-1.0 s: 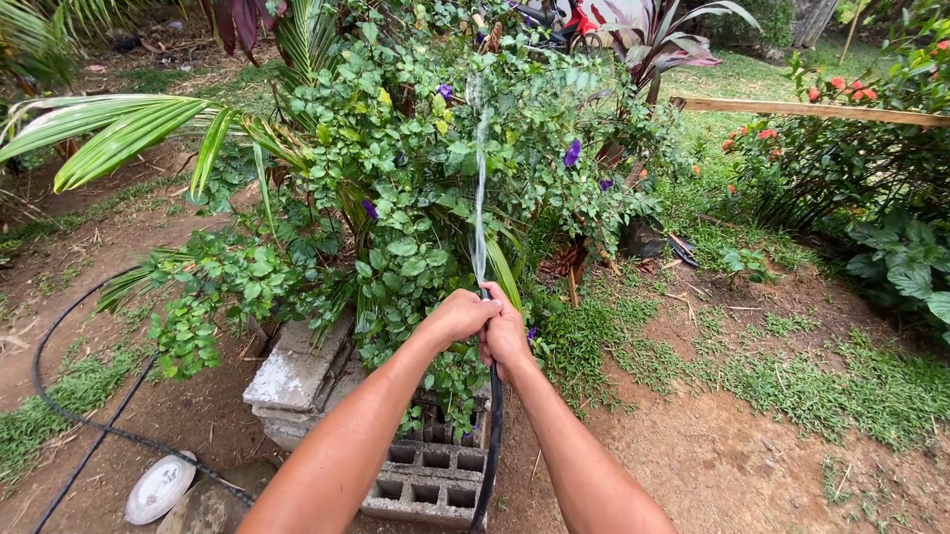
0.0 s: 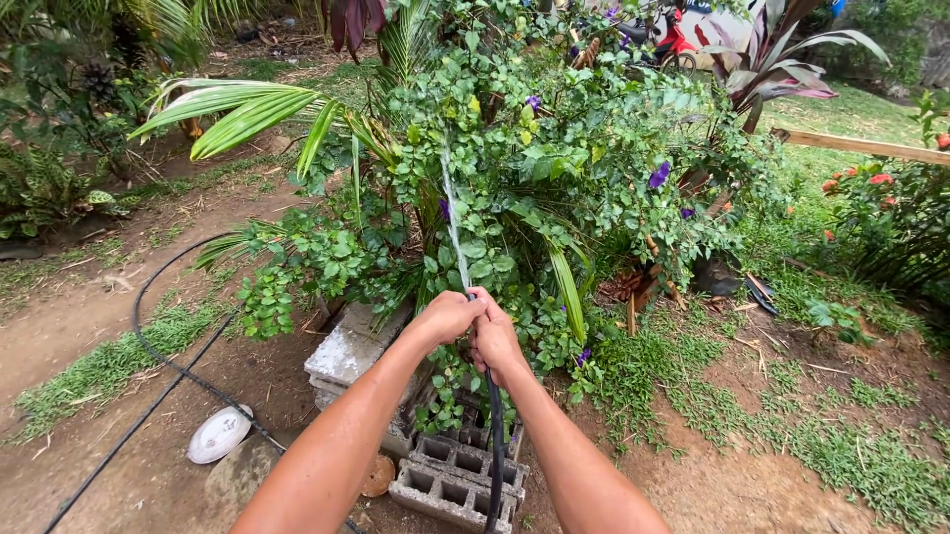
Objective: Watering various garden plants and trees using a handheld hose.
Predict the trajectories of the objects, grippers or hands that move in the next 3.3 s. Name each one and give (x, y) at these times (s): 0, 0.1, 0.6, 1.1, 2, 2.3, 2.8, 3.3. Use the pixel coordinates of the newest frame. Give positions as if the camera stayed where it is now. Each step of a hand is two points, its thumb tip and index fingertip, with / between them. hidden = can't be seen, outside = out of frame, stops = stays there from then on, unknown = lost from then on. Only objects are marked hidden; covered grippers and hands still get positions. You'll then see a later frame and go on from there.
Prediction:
black garden hose: (496, 411) (497, 411) (511, 407) (525, 409) (513, 414) (502, 414) (493, 413) (510, 415)
left hand: (482, 303)/(467, 326) (481, 300)/(469, 324) (502, 304)/(493, 324) (525, 311)/(519, 323) (500, 316)/(496, 332) (484, 317)/(479, 334) (472, 318)/(468, 336) (500, 318)/(497, 335)
right hand: (478, 305)/(460, 295) (476, 303)/(461, 293) (496, 309)/(482, 296) (527, 312)/(523, 290) (498, 315)/(483, 300) (481, 319)/(466, 302) (471, 317)/(453, 303) (500, 318)/(487, 301)

